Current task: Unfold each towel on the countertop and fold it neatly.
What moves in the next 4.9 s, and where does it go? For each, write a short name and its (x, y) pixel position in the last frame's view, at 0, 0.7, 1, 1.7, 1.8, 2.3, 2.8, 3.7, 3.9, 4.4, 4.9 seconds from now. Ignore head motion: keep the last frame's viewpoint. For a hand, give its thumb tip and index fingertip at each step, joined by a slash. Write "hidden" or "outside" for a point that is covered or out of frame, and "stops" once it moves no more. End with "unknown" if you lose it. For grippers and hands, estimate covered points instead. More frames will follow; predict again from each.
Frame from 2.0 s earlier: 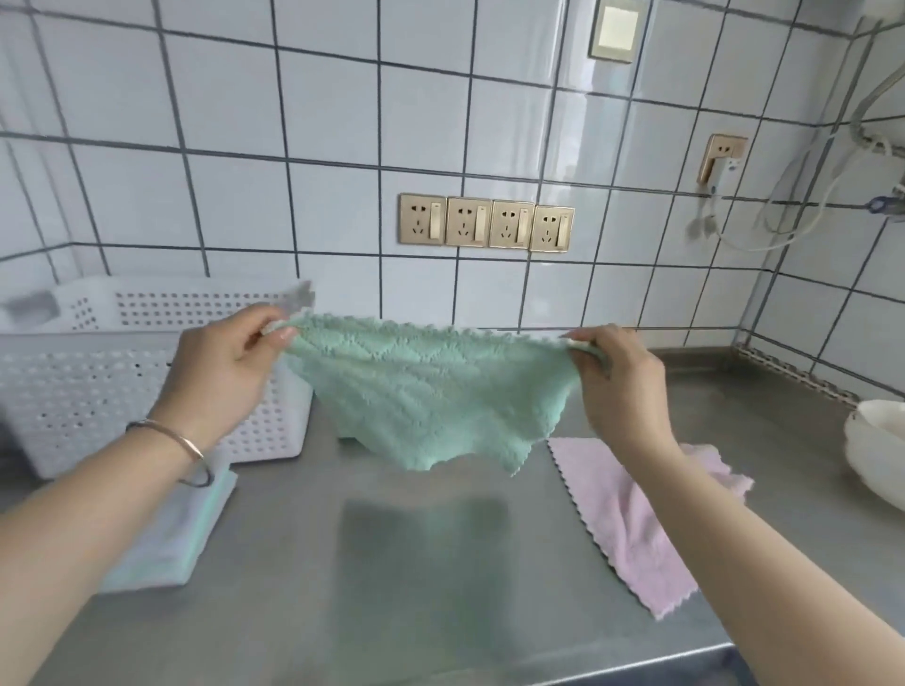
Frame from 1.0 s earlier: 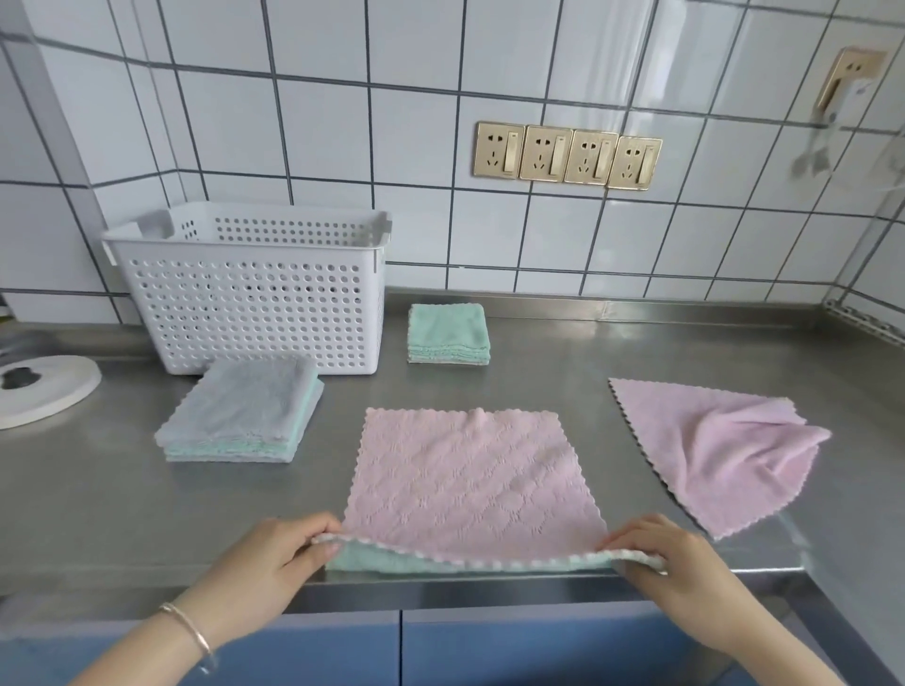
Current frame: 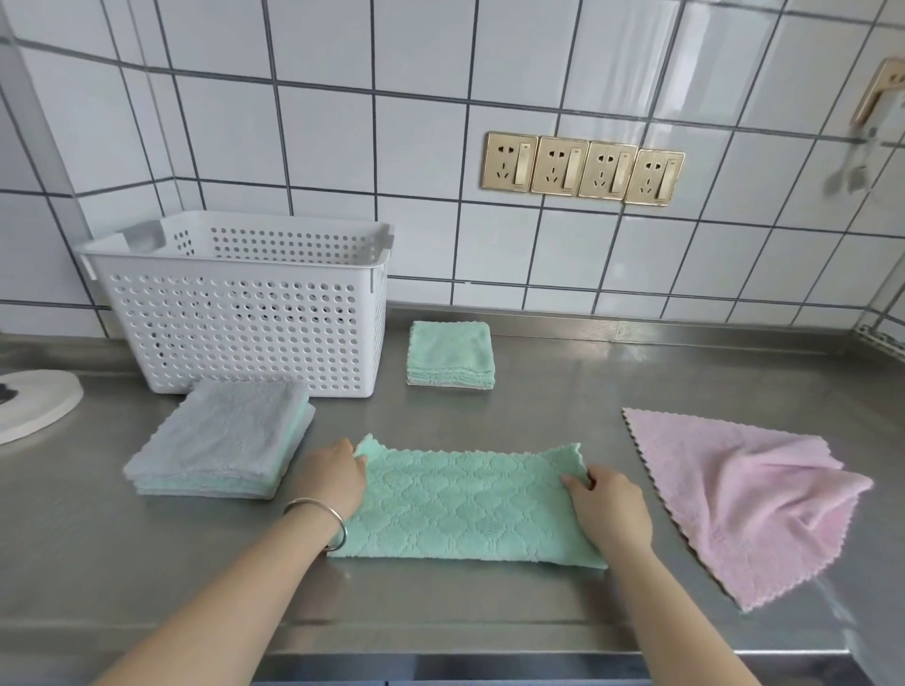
green and pink towel: (470, 505) (469, 505) (470, 507) (430, 504) (423, 498) (405, 490) (394, 485) (398, 500) (405, 498) (396, 501) (382, 478)
left hand: (356, 449)/(341, 461) (489, 514)/(472, 460) (490, 517)/(467, 459) (509, 476)/(517, 440) (530, 478)/(535, 457) (498, 445)/(486, 475) (354, 439)/(345, 459) (363, 473)/(331, 423) (388, 473)/(368, 434) (358, 493)/(325, 477) (325, 459)/(314, 472)
right hand: (572, 474)/(581, 497) (540, 520)/(554, 485) (576, 526)/(603, 486) (550, 525)/(539, 503) (536, 527)/(532, 512) (482, 529)/(469, 525) (449, 569)/(428, 494) (456, 529)/(448, 475) (442, 512)/(430, 461) (446, 503)/(454, 464) (422, 483)/(445, 438)

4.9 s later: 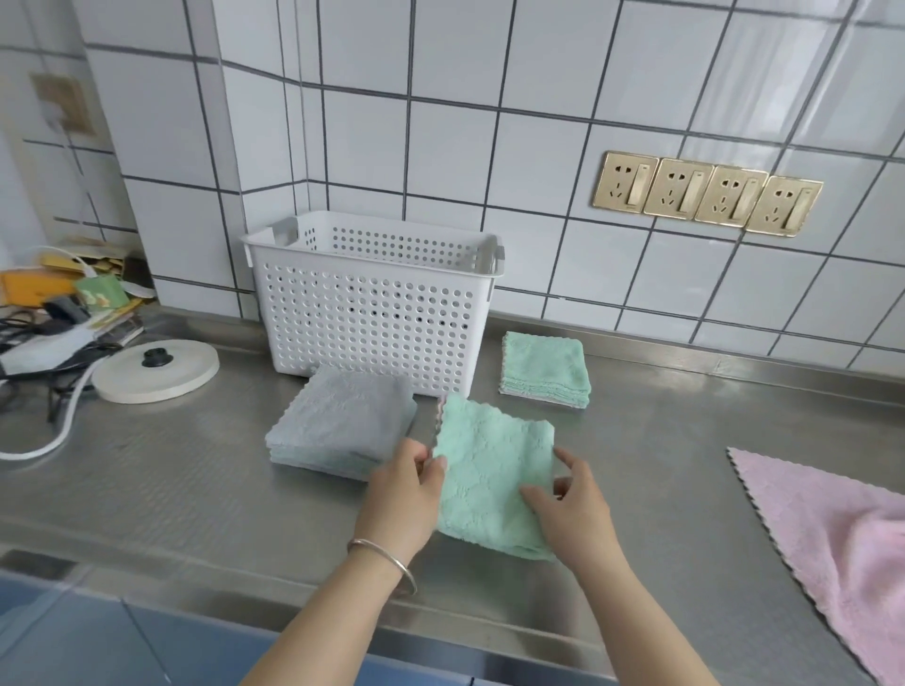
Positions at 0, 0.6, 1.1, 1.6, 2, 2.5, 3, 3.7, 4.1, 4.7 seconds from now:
green and pink towel: (491, 475) (347, 399) (346, 410) (340, 406) (336, 404) stops
green and pink towel: (841, 545) (841, 545) (841, 545) (841, 545) (903, 565) (628, 507) (553, 506) (580, 517) (582, 514) (585, 535)
left hand: (440, 449)/(430, 460) (287, 384)/(270, 363) (344, 404)/(329, 374) (440, 431)/(431, 395) (652, 506)/(643, 476) (541, 463)/(530, 441) (533, 450)/(527, 429) (587, 525)/(566, 475) (513, 572)/(561, 549) (451, 549)/(485, 569)
right hand: (527, 486)/(549, 446) (380, 396)/(404, 370) (354, 405)/(365, 377) (639, 500)/(643, 474) (868, 598)/(840, 576) (534, 519)/(535, 486) (697, 524)/(702, 493) (711, 623)/(706, 573) (578, 620)/(580, 604) (739, 636)/(756, 672)

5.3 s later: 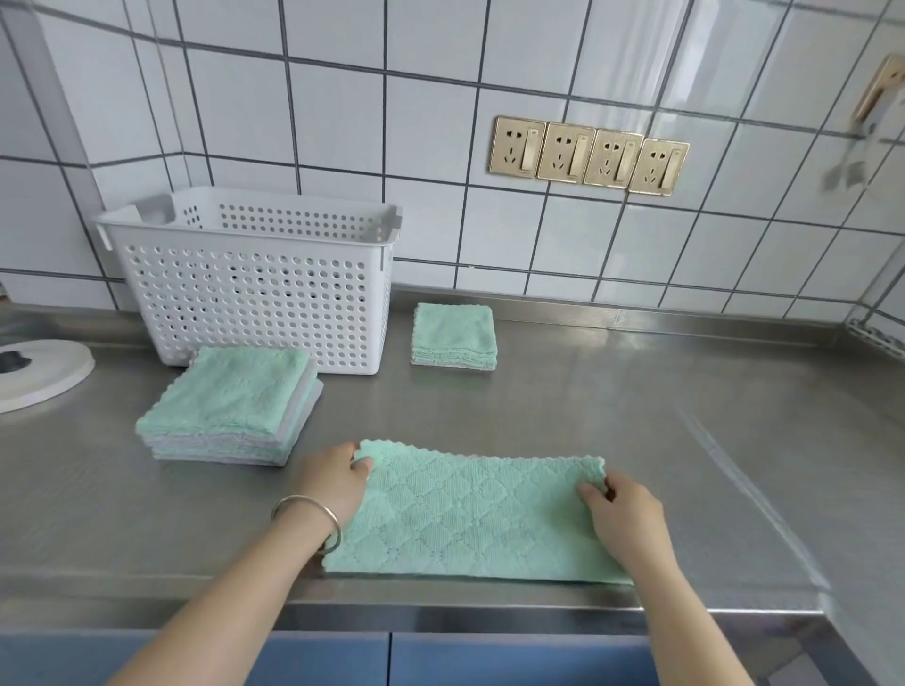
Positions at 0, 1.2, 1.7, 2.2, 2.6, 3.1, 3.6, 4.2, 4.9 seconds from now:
green and pink towel: (478, 515) (481, 510) (487, 506) (440, 489) (403, 493) (395, 499) (397, 503) (406, 503) (455, 303)
left hand: (366, 452)/(358, 443) (499, 524)/(494, 470) (505, 511)/(497, 469) (459, 464)/(445, 453) (363, 469)/(360, 438) (353, 490)/(346, 455) (400, 536)/(394, 465) (378, 505)/(348, 516) (430, 311)/(427, 292)
right hand: (588, 483)/(593, 503) (591, 528)/(622, 506) (589, 532)/(591, 518) (469, 544)/(466, 490) (470, 561)/(440, 485) (465, 550)/(428, 509) (423, 524)/(431, 459) (447, 517)/(467, 465) (485, 313)/(496, 299)

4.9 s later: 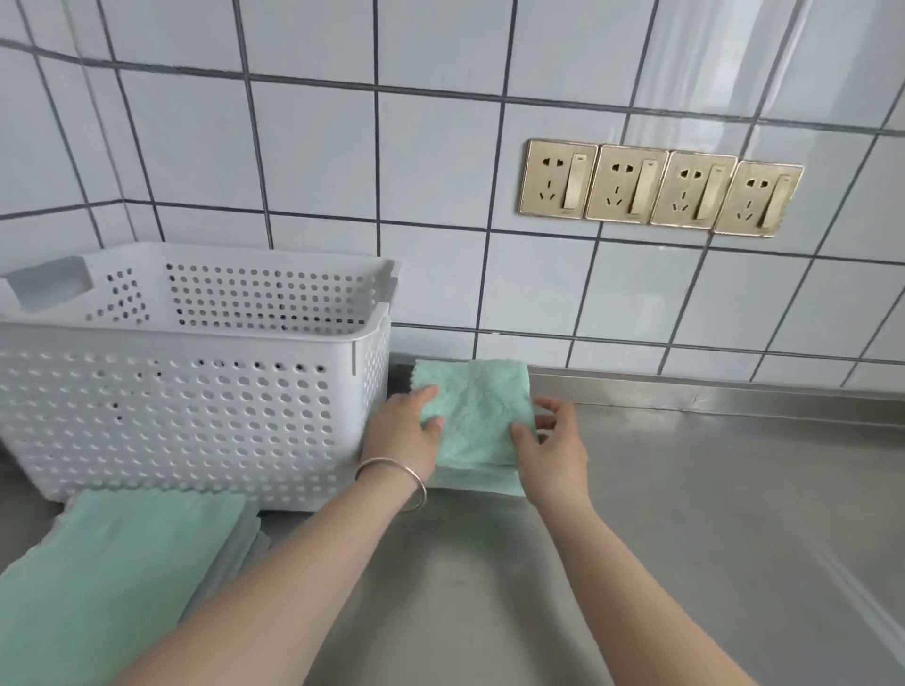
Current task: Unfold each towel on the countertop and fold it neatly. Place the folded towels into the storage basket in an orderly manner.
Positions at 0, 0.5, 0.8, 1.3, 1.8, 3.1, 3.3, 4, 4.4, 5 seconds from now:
green and pink towel: (474, 410) (478, 431) (475, 429) (479, 420) (475, 438) (200, 379) (210, 387) (211, 389) (204, 379) (198, 388)
stack of folded green towels: (477, 478) (477, 478) (477, 478) (478, 421) (475, 439) (193, 379) (205, 387) (206, 391) (201, 382) (194, 392)
left hand: (437, 414)/(434, 383) (448, 422)/(439, 395) (456, 426)/(440, 402) (457, 426)/(446, 391) (459, 412)/(424, 450) (163, 342)/(157, 359) (168, 349)/(162, 366) (174, 366)/(189, 363) (202, 393)/(229, 351) (205, 255)/(224, 254)
right hand: (518, 421)/(533, 396) (525, 447)/(504, 413) (518, 455)/(499, 426) (523, 409)/(526, 411) (495, 416)/(515, 441) (249, 360)/(246, 370) (243, 371)/(246, 392) (261, 371)/(266, 368) (235, 336)/(248, 335) (196, 243)/(206, 249)

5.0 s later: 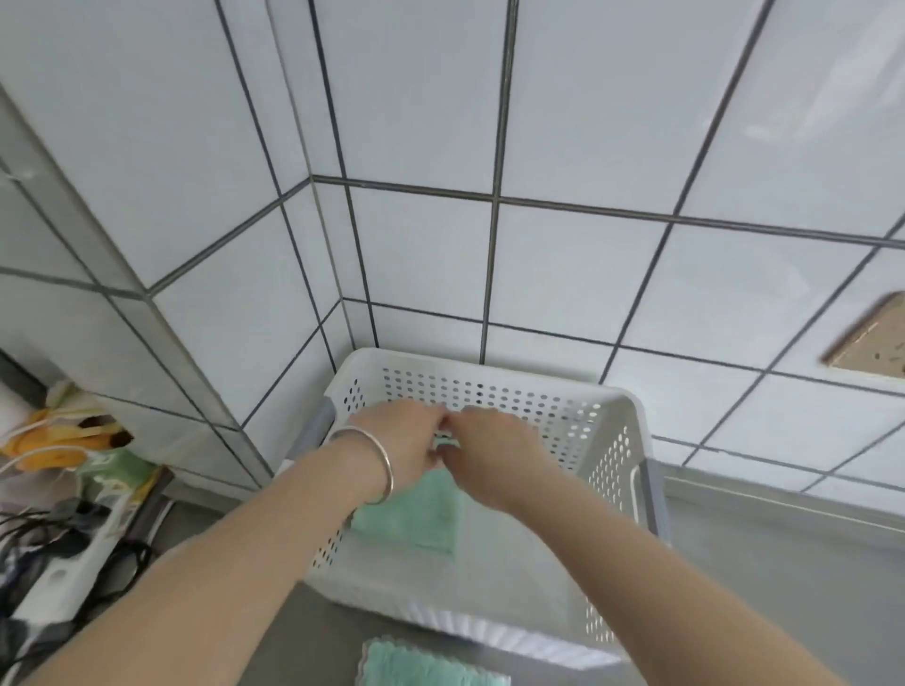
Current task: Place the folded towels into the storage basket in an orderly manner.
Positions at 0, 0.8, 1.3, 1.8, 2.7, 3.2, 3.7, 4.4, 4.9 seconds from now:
green and pink towel: (431, 669) outside outside (459, 430) (531, 524) (518, 525) stops
stack of folded gray and green towels: hidden outside outside (457, 448) (530, 534) (517, 534) stops
left hand: (446, 439)/(456, 419) outside outside (429, 389)/(428, 364) (512, 485)/(484, 488) (464, 476)/(469, 462) (439, 516)/(451, 470) (415, 427)/(415, 386) (314, 448)/(315, 462)
right hand: (439, 432)/(439, 413) outside outside (521, 424)/(512, 438) (577, 508)/(575, 520) (566, 511)/(566, 518) (504, 512)/(512, 459) (545, 479)/(553, 448) (653, 519)/(643, 496)

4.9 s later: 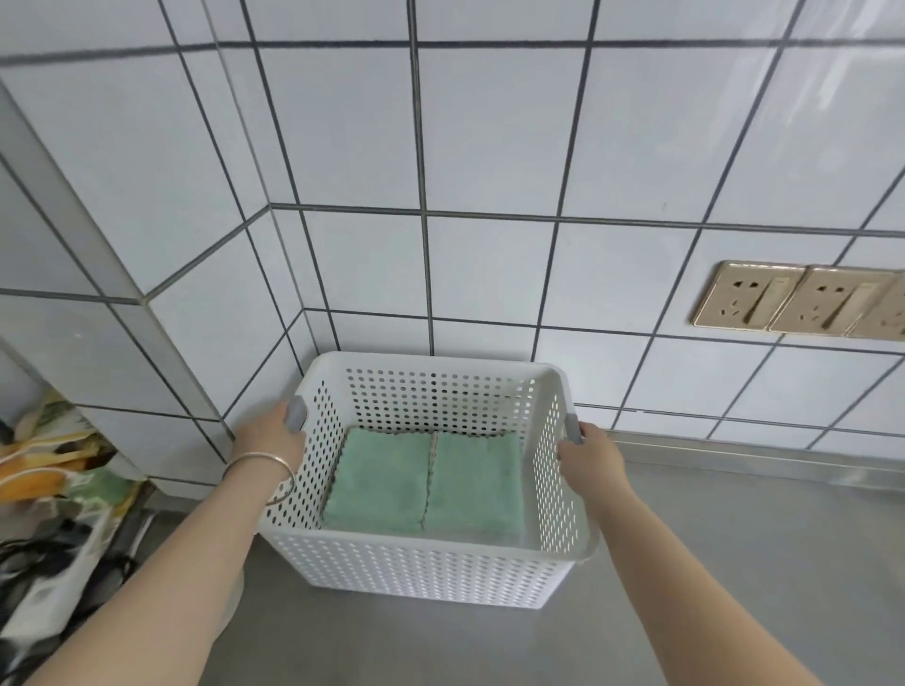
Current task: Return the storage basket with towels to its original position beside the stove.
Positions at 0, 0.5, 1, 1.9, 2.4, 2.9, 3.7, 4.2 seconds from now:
white perforated storage basket: (428, 484) (459, 530) (523, 682) hidden hidden hidden hidden hidden
left hand: (289, 424)/(291, 435) (303, 456)/(307, 462) (382, 503)/(420, 470) unknown
right hand: (568, 444)/(563, 432) (642, 481)/(631, 487) outside unknown

